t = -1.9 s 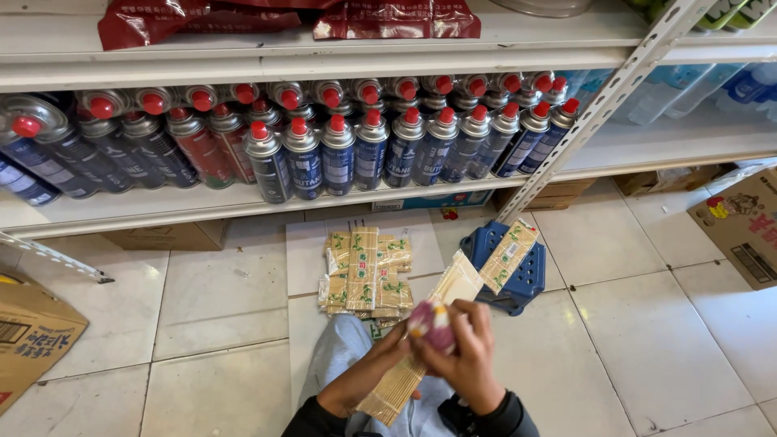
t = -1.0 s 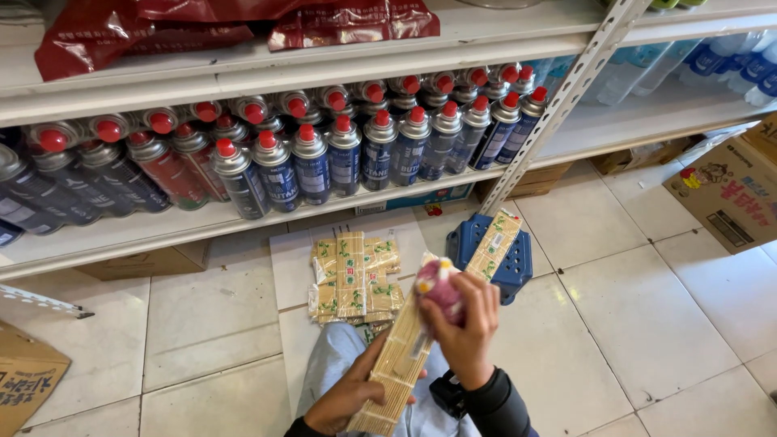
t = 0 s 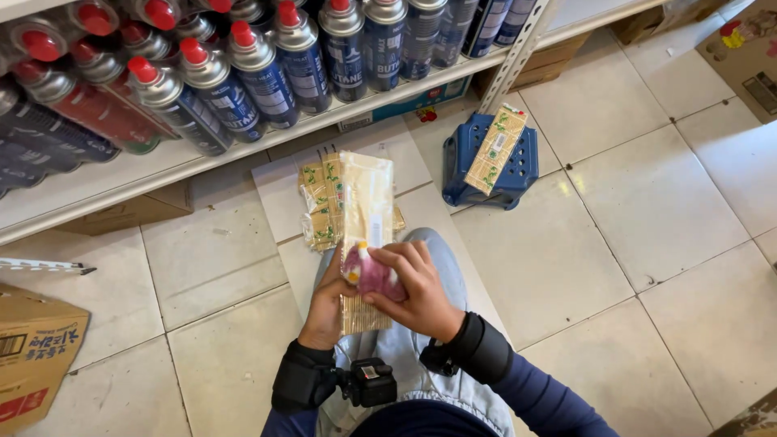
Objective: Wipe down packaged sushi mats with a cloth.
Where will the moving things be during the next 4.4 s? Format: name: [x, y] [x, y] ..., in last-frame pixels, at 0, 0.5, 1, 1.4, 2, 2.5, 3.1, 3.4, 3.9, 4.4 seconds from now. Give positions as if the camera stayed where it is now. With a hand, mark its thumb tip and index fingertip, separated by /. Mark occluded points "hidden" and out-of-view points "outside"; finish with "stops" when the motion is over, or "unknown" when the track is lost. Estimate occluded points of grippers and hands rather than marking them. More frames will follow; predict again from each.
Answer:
pink patterned cloth: [371, 272] [438, 222] [478, 173] [487, 174] [499, 174] [443, 122] [363, 114] [369, 110] [369, 109] [363, 139]
packaged bamboo sushi mat: [367, 237] [420, 195] [483, 151] [482, 153] [488, 156] [490, 148] stops
packaged bamboo sushi mat: [333, 194] [333, 194] [333, 194] [333, 194] [344, 189] [355, 204] [342, 186] [345, 187] [333, 185] [330, 183]
left hand: [351, 288]/[350, 237] [409, 212]/[410, 188] [459, 200]/[458, 176] [470, 203]/[459, 180] [353, 218]/[329, 211] [364, 221]/[340, 214] [349, 200]/[344, 196] [352, 202]/[348, 192] [339, 209]/[335, 192] [333, 217]/[323, 185]
right hand: [364, 296]/[375, 251] [429, 243]/[437, 201] [469, 185]/[483, 158] [475, 176]/[496, 159] [483, 182]/[511, 167] [433, 135]/[458, 109] [366, 131]/[364, 98] [369, 123]/[371, 97] [370, 122]/[371, 95] [357, 159]/[367, 125]

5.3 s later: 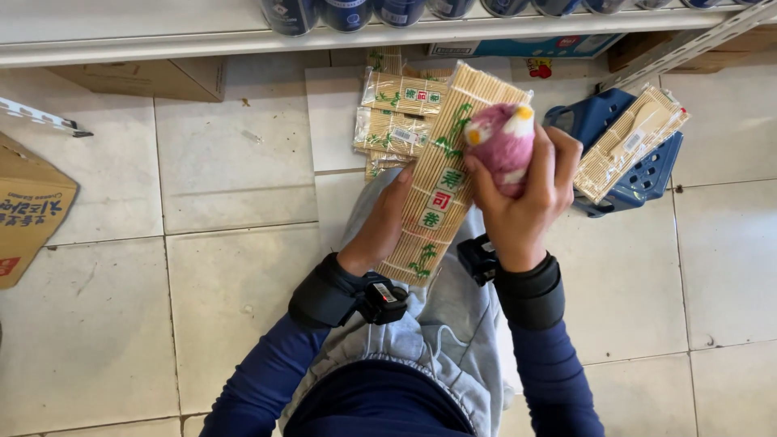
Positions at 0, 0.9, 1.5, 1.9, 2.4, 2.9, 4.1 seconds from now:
pink patterned cloth: [503, 143] [412, 220] [419, 226] [498, 160] [474, 182] [431, 231] [425, 291]
packaged bamboo sushi mat: [449, 176] [425, 185] [433, 198] [432, 208] [437, 201] [455, 185] [387, 161]
left hand: [404, 171]/[432, 157] [375, 189]/[400, 178] [390, 220]/[414, 183] [386, 223]/[424, 193] [381, 224]/[420, 188] [388, 216]/[432, 178] [383, 172]/[384, 147]
right hand: [470, 156]/[526, 130] [401, 238]/[431, 199] [401, 237]/[440, 202] [470, 168]/[517, 151] [437, 198]/[487, 177] [415, 253]/[452, 215] [424, 308]/[435, 274]

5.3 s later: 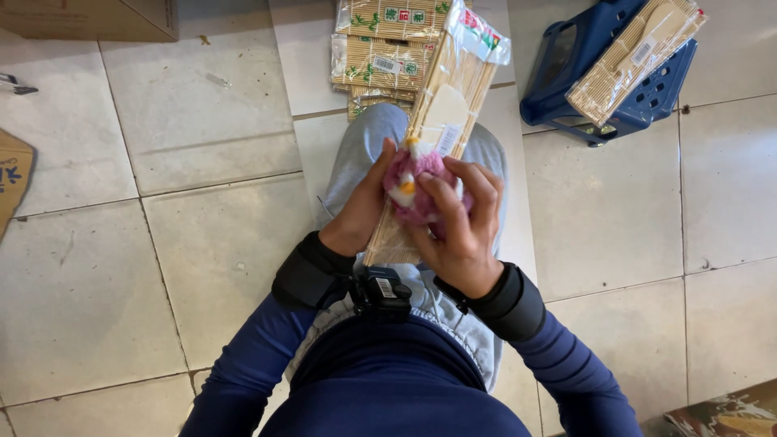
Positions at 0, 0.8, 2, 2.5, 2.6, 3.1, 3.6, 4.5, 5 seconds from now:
pink patterned cloth: [422, 187] [422, 177] [508, 118] [403, 228] [415, 228] [568, 163] [621, 122] [625, 112] [608, 80]
packaged bamboo sushi mat: [437, 136] [434, 134] [450, 169] [407, 120] [407, 118] [551, 83] [675, 28] [661, 40] [674, 32]
left hand: [386, 141]/[438, 155] [386, 142]/[431, 139] [408, 164]/[454, 145] [363, 114]/[422, 112] [366, 117]/[416, 113] [515, 154]/[518, 114] [609, 91]/[638, 76] [588, 120]/[591, 115] [471, 50]/[469, 55]
right hand: [404, 211]/[428, 174] [417, 189]/[440, 150] [477, 136]/[528, 104] [404, 254]/[400, 213] [398, 259]/[413, 205] [527, 166]/[594, 147] [616, 108]/[650, 97] [608, 103]/[632, 86] [581, 82]/[619, 49]

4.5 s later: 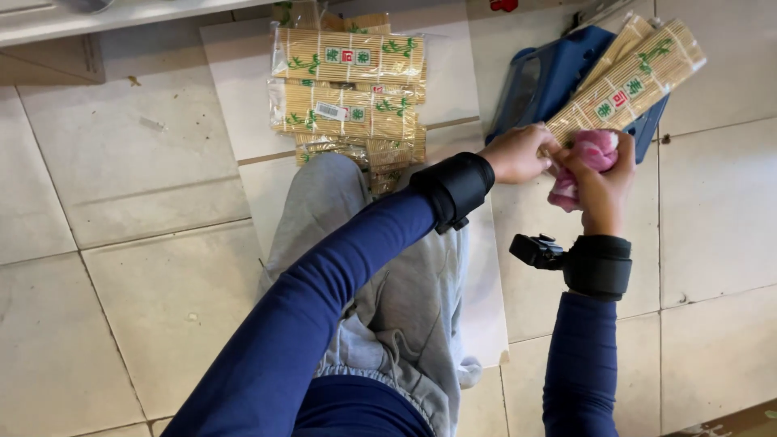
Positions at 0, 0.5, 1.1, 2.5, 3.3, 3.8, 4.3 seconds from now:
pink patterned cloth: [584, 164] [556, 145] [411, 115] [571, 267] [383, 275] [392, 263] [527, 216]
packaged bamboo sushi mat: [344, 110] [344, 110] [340, 105] [426, 233] [435, 226] [437, 227] [423, 245]
left hand: [550, 160]/[555, 153] [425, 74]/[423, 80] [295, 79]/[254, 64] [342, 239]/[356, 208] [378, 274]/[390, 218] [384, 274]/[395, 222] [375, 284]/[388, 233]
right hand: [566, 153]/[594, 135] [529, 142]/[566, 114] [403, 97]/[409, 83] [587, 273]/[637, 254] [368, 302]/[373, 276] [380, 286]/[379, 263] [497, 219]/[530, 202]

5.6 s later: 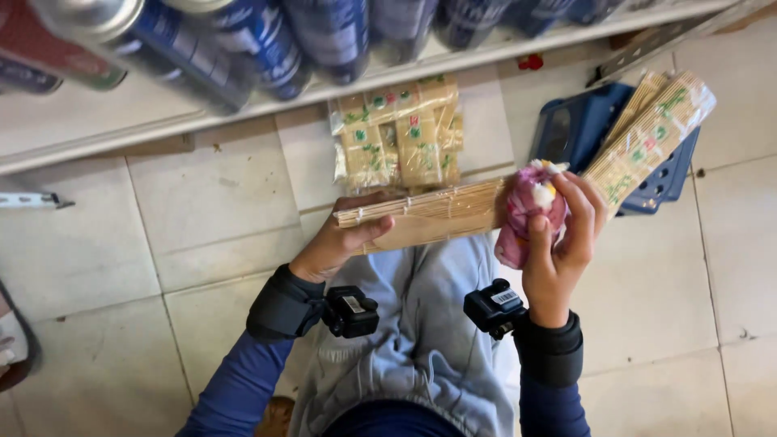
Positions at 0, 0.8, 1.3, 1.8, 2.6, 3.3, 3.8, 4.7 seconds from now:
pink patterned cloth: [532, 210] [483, 171] [486, 156] [432, 182] [445, 171] [508, 185] [509, 152] [482, 142]
packaged bamboo sushi mat: [443, 211] [457, 179] [437, 178] [434, 174] [422, 181] [421, 181] [441, 142] [431, 195]
left hand: [394, 219]/[404, 206] [377, 181]/[394, 170] [353, 183]/[382, 176] [343, 186]/[384, 182] [329, 196]/[373, 192] [324, 168]/[337, 183] [415, 97]/[400, 117] [408, 182]/[426, 167]
right hand: [536, 210]/[557, 179] [460, 190]/[499, 144] [458, 166]/[496, 130] [411, 197]/[446, 164] [427, 184]/[460, 157] [512, 178]/[501, 117] [496, 183]/[506, 128] [451, 166]/[493, 133]

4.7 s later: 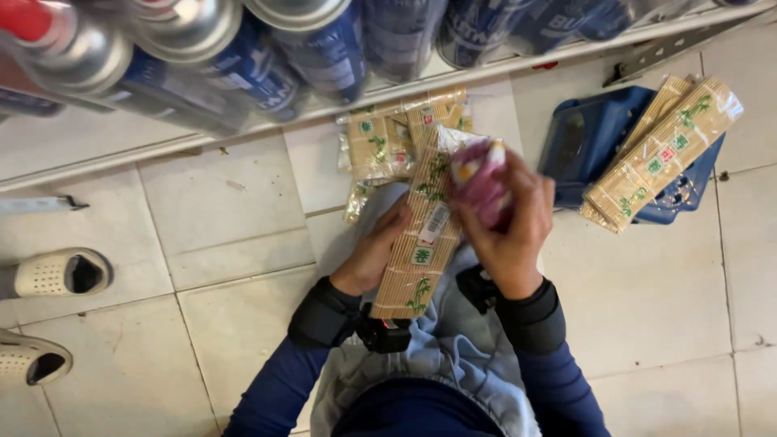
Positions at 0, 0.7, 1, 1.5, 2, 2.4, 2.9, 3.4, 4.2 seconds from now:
pink patterned cloth: [481, 181] [472, 191] [436, 244] [425, 276] [448, 253] [467, 252] [489, 273] [645, 229] [559, 205]
packaged bamboo sushi mat: [427, 223] [420, 243] [421, 248] [436, 236] [430, 259] [433, 259] [475, 226] [667, 189] [662, 202]
left hand: [403, 210]/[424, 191] [401, 226]/[422, 201] [394, 226]/[419, 204] [402, 224]/[423, 199] [407, 238]/[429, 211] [409, 240]/[428, 211] [457, 226]/[452, 189] [569, 229]/[574, 211] [415, 153]/[412, 149]
right hand: [446, 203]/[492, 173] [446, 211]/[484, 189] [421, 253]/[447, 236] [419, 283]/[438, 271] [431, 264]/[463, 252] [444, 273]/[486, 247] [465, 289]/[508, 249] [619, 223]/[679, 211] [541, 211]/[583, 178]

